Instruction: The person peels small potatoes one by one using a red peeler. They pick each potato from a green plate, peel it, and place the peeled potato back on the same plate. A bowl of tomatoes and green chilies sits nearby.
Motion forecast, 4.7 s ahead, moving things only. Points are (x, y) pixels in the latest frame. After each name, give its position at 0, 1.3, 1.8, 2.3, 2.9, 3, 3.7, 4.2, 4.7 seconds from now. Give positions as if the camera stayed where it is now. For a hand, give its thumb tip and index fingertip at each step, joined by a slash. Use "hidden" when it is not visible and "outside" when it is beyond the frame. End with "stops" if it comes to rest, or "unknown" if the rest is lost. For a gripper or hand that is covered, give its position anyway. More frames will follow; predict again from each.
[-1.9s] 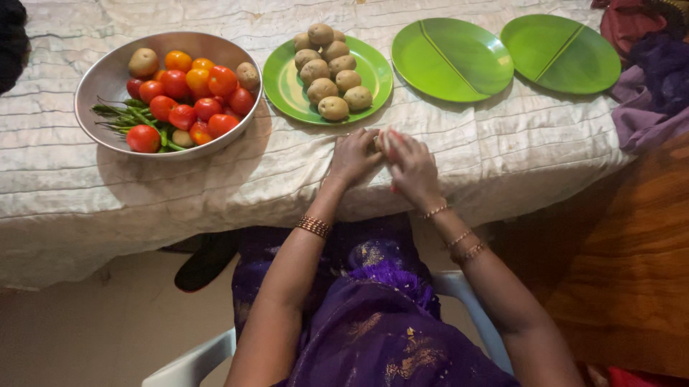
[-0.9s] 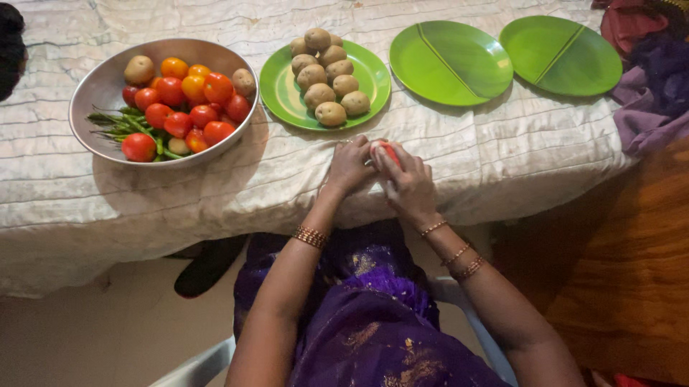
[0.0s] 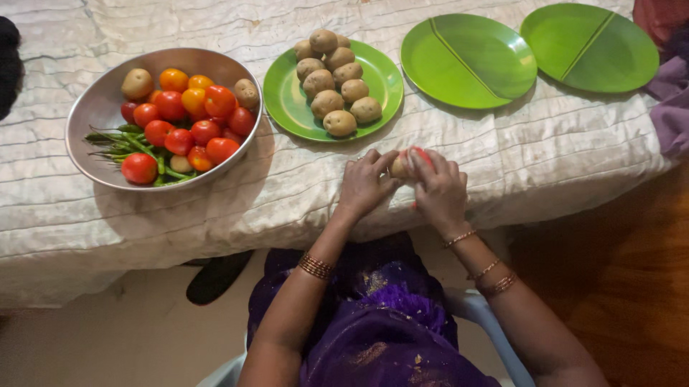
red and white peeler: (421, 160) (428, 158) (427, 155) (431, 160) (422, 161) (402, 168) (415, 162) (431, 158) (400, 170)
left hand: (400, 183)/(396, 153) (329, 48)/(323, 26) (329, 63)/(318, 24) (404, 167)/(402, 146) (407, 180)/(397, 156) (401, 174)/(397, 153) (401, 178)/(395, 155) (407, 181)/(396, 150) (405, 179)/(398, 149)
right hand: (422, 182)/(412, 150) (427, 184)/(421, 147) (429, 181)/(422, 144) (430, 187)/(426, 149) (420, 180)/(419, 145) (410, 198)/(397, 166) (415, 183)/(411, 148) (430, 179)/(427, 148) (401, 192)/(392, 167)

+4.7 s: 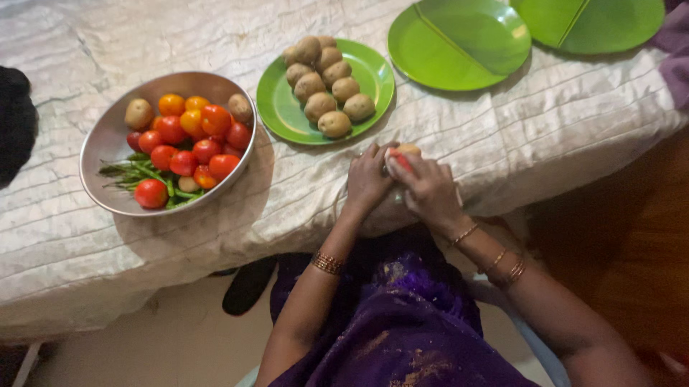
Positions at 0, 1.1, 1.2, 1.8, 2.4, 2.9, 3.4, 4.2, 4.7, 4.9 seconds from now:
red and white peeler: (399, 162) (409, 150) (409, 149) (414, 151) (417, 147) (431, 143) (420, 149) (420, 148) (419, 150) (396, 160)
left hand: (406, 171)/(396, 142) (383, 254)/(383, 236) (356, 238)/(355, 225) (427, 267)/(431, 247) (404, 168)/(389, 131) (404, 173)/(392, 148) (397, 170)/(394, 141) (398, 168)/(395, 141) (398, 167)/(393, 141) (393, 165)/(393, 141)
right hand: (404, 184)/(391, 161) (413, 171)/(402, 144) (412, 171)/(401, 144) (417, 174)/(403, 144) (420, 171)/(407, 140) (434, 167)/(427, 133) (426, 172)/(419, 138) (421, 172)/(416, 135) (420, 172)/(417, 137) (402, 187)/(388, 156)

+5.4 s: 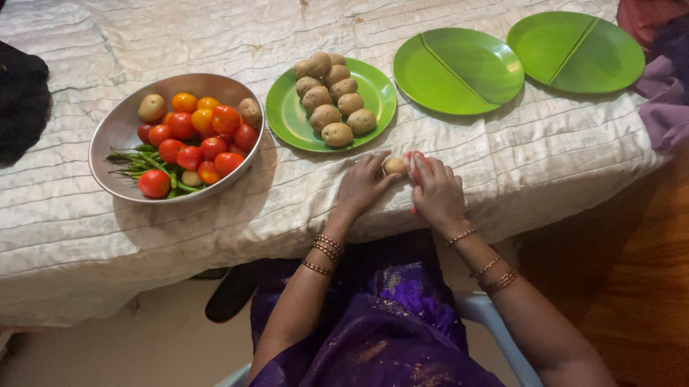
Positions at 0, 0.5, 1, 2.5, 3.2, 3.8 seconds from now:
red and white peeler: (418, 163) (411, 166) (419, 161) (409, 166) (397, 167) (416, 160)
right hand: (420, 186)/(417, 153) (411, 189)/(405, 158) (418, 186)/(415, 151) (409, 191)/(406, 161) (399, 193)/(392, 164) (417, 182)/(414, 148)

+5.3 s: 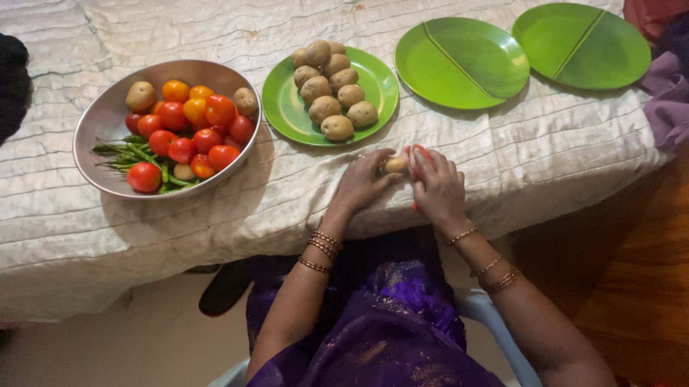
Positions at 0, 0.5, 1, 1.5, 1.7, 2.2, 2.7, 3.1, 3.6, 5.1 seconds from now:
small oblong potato: (395, 164) (398, 163) (397, 161) (375, 124) (318, 72) (331, 63) (334, 64) (325, 63) stops
left hand: (400, 177)/(391, 153) (395, 179)/(395, 147) (399, 178)/(392, 148) (382, 138)/(365, 115) (323, 91)/(304, 68) (329, 76)/(313, 56) (333, 77)/(320, 55) (342, 75)/(321, 44) (318, 294)/(319, 282) outside
right hand: (420, 183)/(417, 149) (420, 181)/(420, 147) (419, 182)/(413, 151) (425, 180)/(419, 151) (426, 177)/(420, 149) (426, 184)/(419, 152) (424, 179)/(417, 150) (423, 179)/(417, 151) (424, 178)/(416, 150) (407, 182)/(399, 152)

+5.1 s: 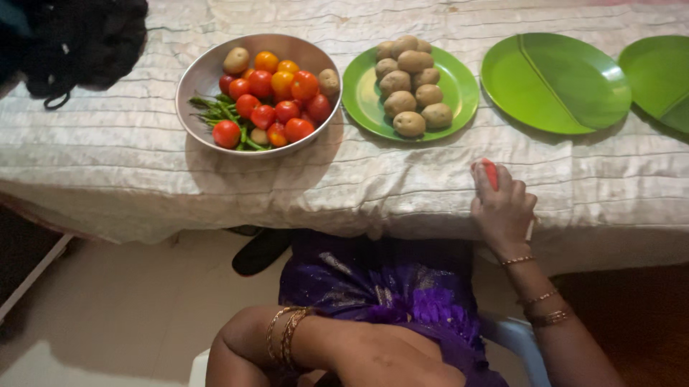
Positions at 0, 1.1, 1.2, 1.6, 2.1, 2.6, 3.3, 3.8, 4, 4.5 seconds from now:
red and white peeler: (489, 174) (496, 175) (497, 176) (499, 175) (497, 174) (521, 166) (507, 159) (489, 169) (515, 162) (492, 177)
speckled brown potato: (328, 83) (340, 82) (342, 82) (336, 71) (476, 150) (478, 167) (477, 165) (490, 165) (485, 166) (474, 168)
left hand: outside (336, 100)/(339, 73) (340, 94)/(342, 73) (341, 86)/(335, 59) (479, 169)/(478, 128) (477, 185)/(477, 146) (473, 183)/(473, 150) (464, 183)/(474, 159) (462, 179)/(483, 157) (468, 185)/(481, 146)
right hand: (481, 197)/(481, 165) (487, 198)/(487, 167) (489, 199)/(489, 168) (491, 197)/(490, 165) (489, 192)/(487, 168) (512, 187)/(517, 157) (498, 189)/(505, 152) (479, 192)/(482, 161) (506, 187)/(515, 153) (489, 191)/(495, 152)

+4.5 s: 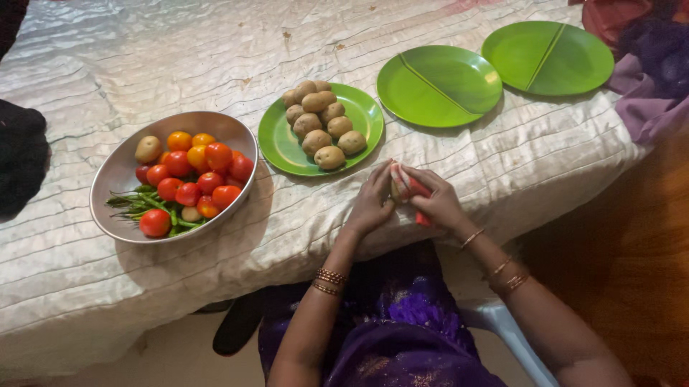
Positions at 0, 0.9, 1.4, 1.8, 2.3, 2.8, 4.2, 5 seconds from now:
red and white peeler: (410, 187) (406, 176) (419, 171) (410, 174) (416, 172) (405, 175) (403, 174) (410, 173)

